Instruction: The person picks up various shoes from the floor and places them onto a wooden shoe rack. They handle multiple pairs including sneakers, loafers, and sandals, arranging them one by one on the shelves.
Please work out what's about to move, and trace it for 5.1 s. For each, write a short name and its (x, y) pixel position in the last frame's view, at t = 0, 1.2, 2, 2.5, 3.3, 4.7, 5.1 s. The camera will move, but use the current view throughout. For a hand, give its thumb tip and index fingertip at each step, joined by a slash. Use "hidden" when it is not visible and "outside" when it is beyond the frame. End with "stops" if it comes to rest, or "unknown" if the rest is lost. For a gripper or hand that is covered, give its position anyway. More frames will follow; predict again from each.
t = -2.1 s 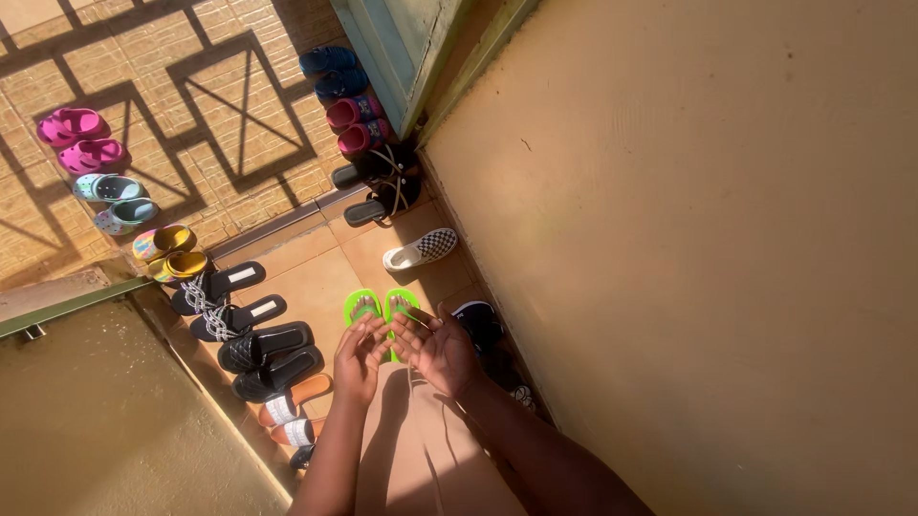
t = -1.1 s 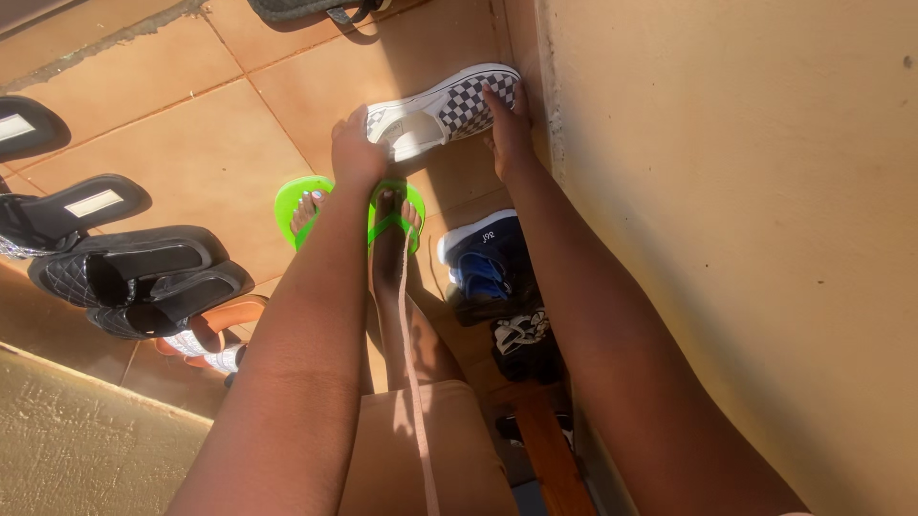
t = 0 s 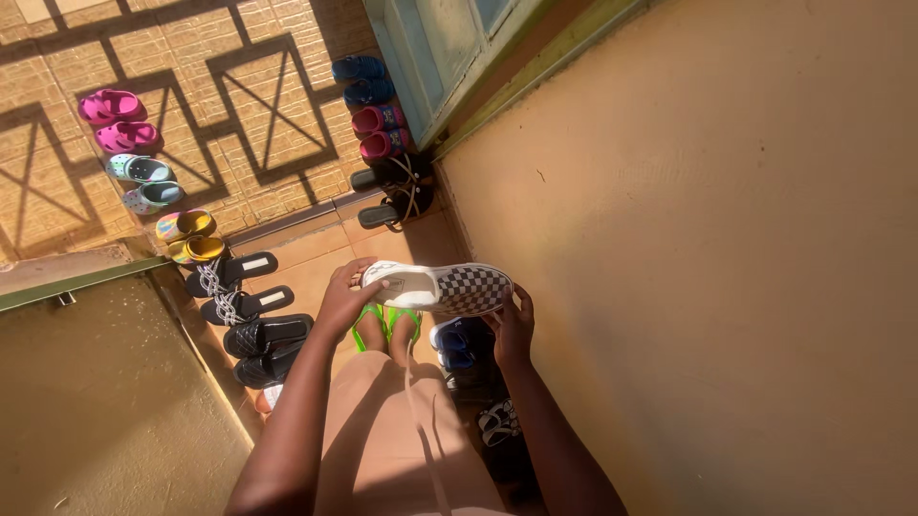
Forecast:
black and white checkered slip-on shoe: (436, 288) (527, 336) outside outside outside outside outside
left hand: (383, 287)/(376, 264) (562, 287)/(546, 255) outside/(544, 492) outside outside outside outside
right hand: (509, 290)/(507, 285) (512, 395)/(528, 375) outside outside outside outside outside

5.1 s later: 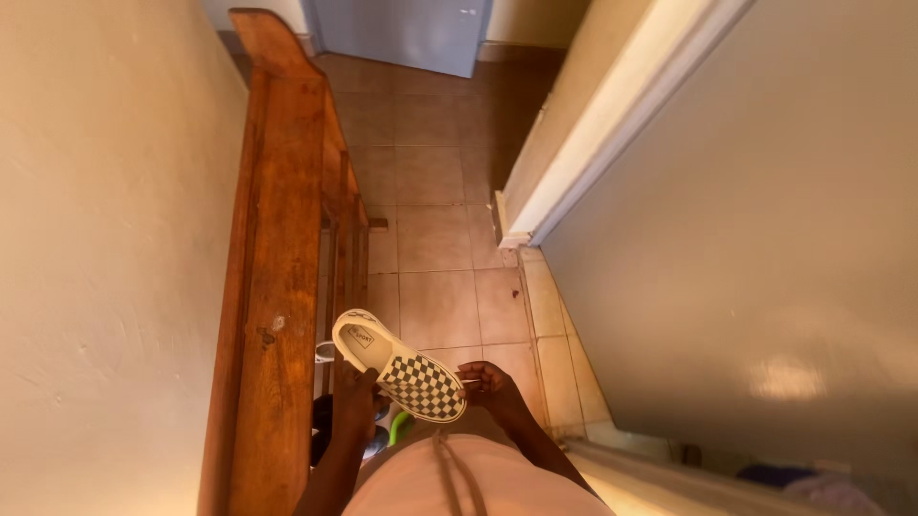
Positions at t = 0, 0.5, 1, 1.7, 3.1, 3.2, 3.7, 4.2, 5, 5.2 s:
black and white checkered slip-on shoe: (400, 368) (400, 384) (393, 411) (394, 378) (299, 373) (300, 371) (305, 374) (304, 375) (256, 400) (256, 400)
black and white checkered slip-on shoe: (324, 353) (324, 353) (324, 353) (324, 353) (297, 360) (298, 356) (305, 361) (303, 364) (275, 381) (275, 381)
left hand: (376, 370)/(359, 354) (371, 382)/(359, 383) (338, 435)/(350, 429) (402, 404)/(385, 407) (328, 391)/(316, 392) (320, 389)/(317, 388) (323, 391)/(321, 390) (327, 392)/(322, 391) (324, 401)/(324, 405) (332, 414)/(330, 404)
right hand: (461, 396)/(462, 371) (446, 381)/(437, 362) (413, 411)/(390, 396) (404, 376)/(395, 375) (319, 382)/(306, 370) (317, 379)/(307, 365) (318, 360)/(328, 340) (330, 360)/(319, 345) (325, 369)/(328, 367) (338, 377)/(337, 387)

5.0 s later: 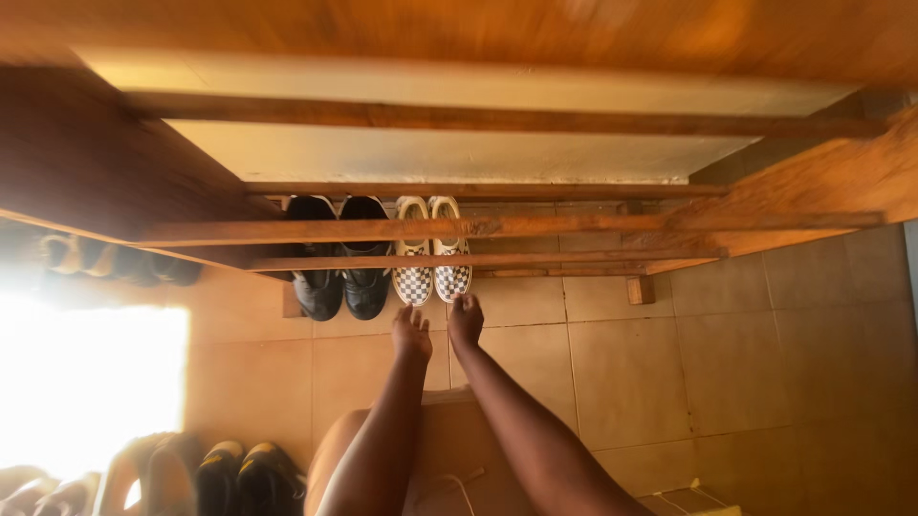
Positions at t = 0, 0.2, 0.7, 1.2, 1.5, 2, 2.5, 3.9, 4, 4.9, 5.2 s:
gray loafer with metal buckle: (135, 475) (135, 475) (135, 475) (135, 475) (135, 475) (135, 475) (135, 475) (135, 475) (135, 475) (52, 481) (26, 467)
left hand: (408, 306)/(400, 306) (396, 333)/(408, 321) (342, 453)/(389, 416) outside/(86, 506) outside unknown
right hand: (452, 294)/(454, 295) (454, 324)/(438, 326) (528, 411)/(463, 422) (388, 439)/(250, 476) outside outside outside outside outside outside outside

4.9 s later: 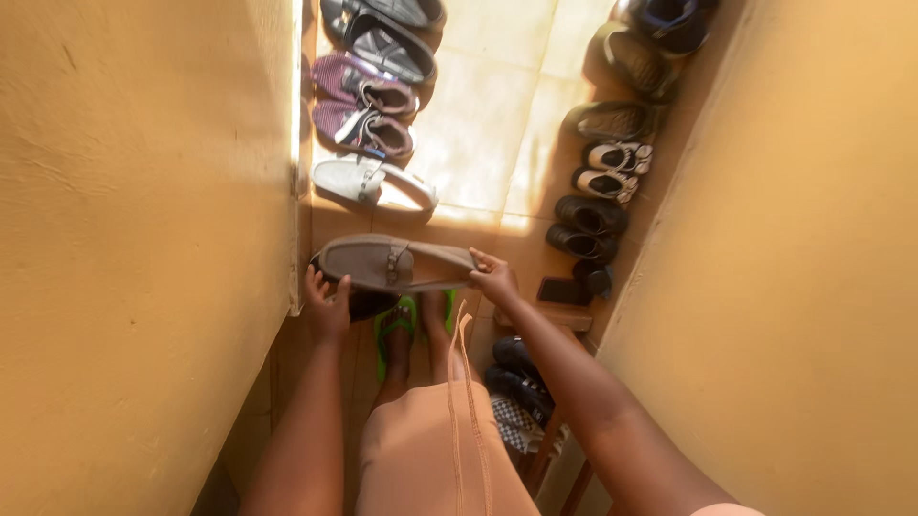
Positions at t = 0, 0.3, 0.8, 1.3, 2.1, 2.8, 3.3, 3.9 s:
gray loafer with metal buckle: (397, 265) (429, 391) (492, 493) outside outside outside outside outside
left hand: (348, 276)/(309, 263) (363, 406)/(348, 382) outside outside outside outside outside outside
right hand: (471, 273)/(472, 248) (521, 400)/(521, 361) (620, 503)/(654, 441) outside outside outside outside outside

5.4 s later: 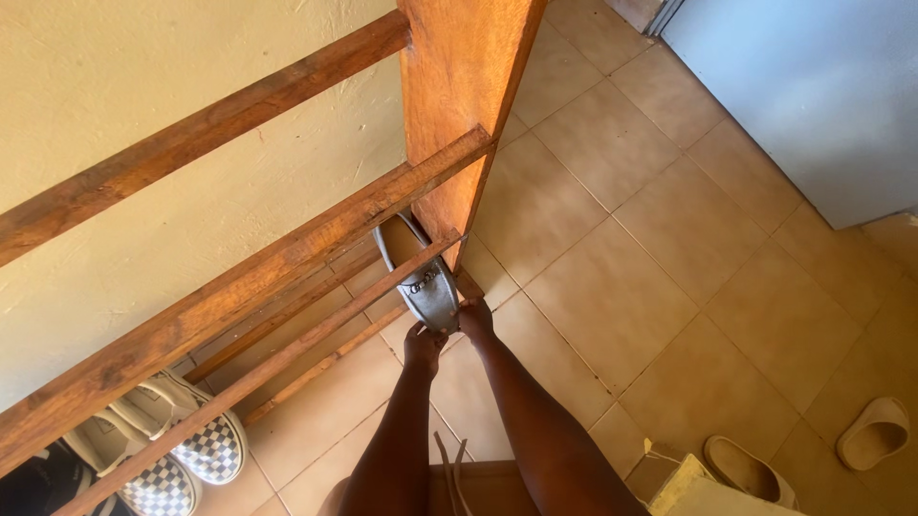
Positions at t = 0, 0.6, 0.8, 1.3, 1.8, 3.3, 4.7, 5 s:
gray loafer with metal buckle: (419, 272) (408, 261) (409, 260) (368, 282) (368, 282) (368, 282) hidden hidden
left hand: (442, 329)/(429, 317) (434, 317)/(426, 304) (424, 311)/(425, 299) (398, 396)/(412, 383) outside unknown
right hand: (448, 308)/(451, 310) (447, 296)/(448, 293) (448, 292)/(450, 289) (443, 377)/(425, 375) outside unknown

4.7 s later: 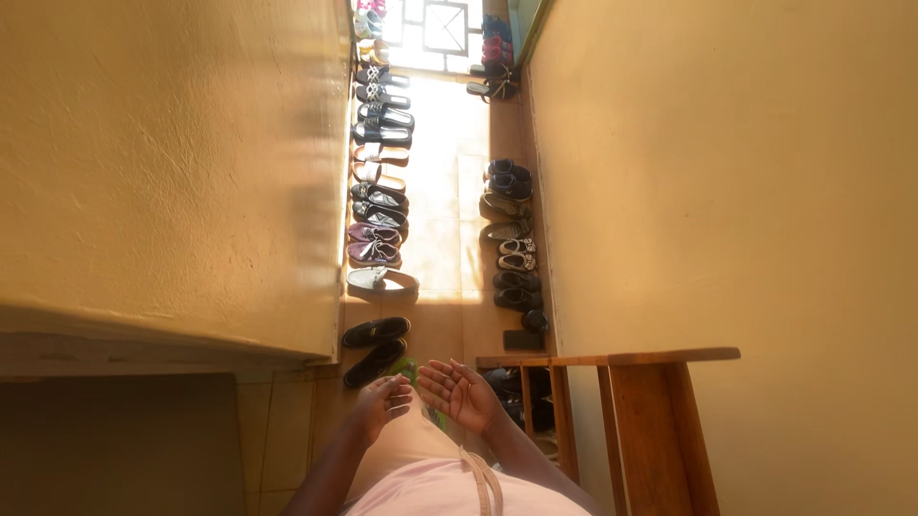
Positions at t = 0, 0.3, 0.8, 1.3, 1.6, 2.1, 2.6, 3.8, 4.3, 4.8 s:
gray loafer with metal buckle: (382, 282) (382, 282) (382, 282) (382, 282) (382, 282) (323, 250) (374, 308) (454, 235) (479, 263) (491, 361)
left hand: (397, 378)/(404, 383) (351, 335)/(360, 338) (312, 282)/(322, 283) (323, 265)/(326, 266) (306, 231)/(302, 232) (301, 234)/(295, 240) (319, 273)/(320, 272) (423, 275)/(423, 268) (459, 267)/(463, 257) (498, 365)/(504, 372)
right hand: (456, 362)/(432, 364) (410, 321)/(393, 326) (381, 282)/(371, 285) (380, 242)/(376, 245) (348, 226)/(359, 219) (361, 233)/(360, 222) (403, 280)/(404, 264) (441, 276)/(445, 259) (493, 320)/(495, 296) (494, 446)/(512, 419)

